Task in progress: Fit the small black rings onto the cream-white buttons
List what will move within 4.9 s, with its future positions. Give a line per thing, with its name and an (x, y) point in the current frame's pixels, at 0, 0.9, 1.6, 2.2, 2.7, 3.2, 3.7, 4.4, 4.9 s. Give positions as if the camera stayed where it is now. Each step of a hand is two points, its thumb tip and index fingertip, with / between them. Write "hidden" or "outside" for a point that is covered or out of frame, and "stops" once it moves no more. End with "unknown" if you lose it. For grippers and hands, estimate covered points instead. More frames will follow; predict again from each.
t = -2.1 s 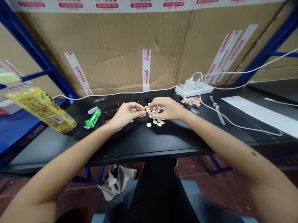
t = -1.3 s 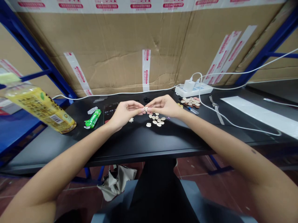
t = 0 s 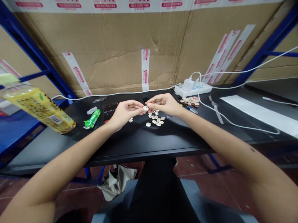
left hand: (146, 109)/(144, 108) (133, 110)/(134, 109) (134, 112)/(135, 113) (141, 117)/(142, 116) (139, 117)/(138, 116) (139, 117)/(138, 116) (139, 116)/(139, 115) (143, 113)/(141, 114) (145, 112)/(142, 111)
right hand: (148, 107)/(145, 106) (151, 114)/(148, 115) (151, 117)/(149, 117) (150, 118)/(147, 118) (150, 118)/(147, 118) (150, 118)/(148, 118) (150, 118)/(148, 118) (150, 118)/(148, 118) (148, 117)/(147, 115)

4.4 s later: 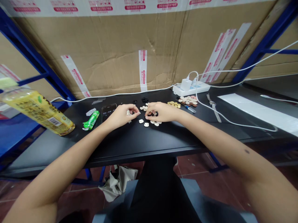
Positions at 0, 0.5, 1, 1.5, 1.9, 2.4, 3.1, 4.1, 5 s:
right hand: (148, 118)/(146, 118) (146, 117)/(145, 115) (143, 112)/(143, 108) (144, 111)/(143, 108) (144, 111)/(143, 108) (145, 113)/(141, 108) (145, 114)/(141, 107) (144, 109)/(143, 108) (145, 109)/(145, 112)

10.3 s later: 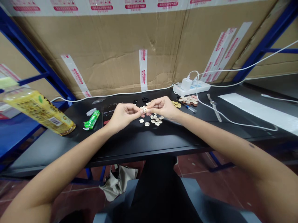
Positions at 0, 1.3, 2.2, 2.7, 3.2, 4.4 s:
left hand: (146, 113)/(144, 114) (144, 107)/(143, 107) (144, 107)/(142, 107) (144, 109)/(143, 108) (145, 111)/(144, 112) (144, 109)/(143, 107)
right hand: (146, 113)/(147, 111) (145, 108)/(144, 106) (146, 107)/(145, 106) (147, 108)/(145, 107) (146, 112)/(146, 110) (145, 109)/(144, 107)

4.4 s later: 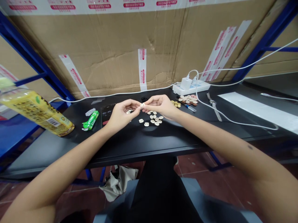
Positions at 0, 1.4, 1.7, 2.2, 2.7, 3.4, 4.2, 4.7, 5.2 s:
cream-white button: (142, 106) (142, 113) (142, 110) (144, 109) (159, 99) hidden hidden hidden hidden
left hand: (143, 109)/(142, 107) (144, 118)/(140, 116) (145, 116)/(141, 113) (146, 115)/(145, 107) (142, 113)/(144, 110) (141, 114)/(143, 114) (131, 114)/(130, 116) (136, 116)/(138, 117) (139, 117)/(137, 118)
right hand: (144, 109)/(143, 107) (143, 117)/(144, 115) (144, 115)/(144, 113) (144, 112)/(145, 109) (160, 100)/(160, 101) (188, 93)/(186, 94) (155, 108)/(155, 110) (155, 111)/(153, 113) (152, 114)/(149, 116)

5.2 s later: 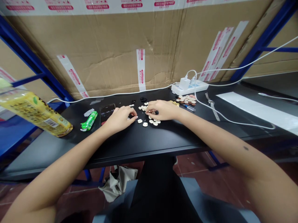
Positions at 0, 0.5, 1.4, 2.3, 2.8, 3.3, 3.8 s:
small black ring: hidden (137, 115) (139, 112) (141, 111) stops
left hand: (137, 117)/(136, 118) (138, 115)/(136, 116) (139, 113)/(139, 114) (143, 112)/(140, 112) (144, 112)/(141, 111) (146, 113)/(142, 114) (144, 112)/(140, 112)
right hand: (150, 114)/(148, 116) (149, 115)/(146, 116) (146, 118)/(145, 118) (144, 114)/(144, 111) stops

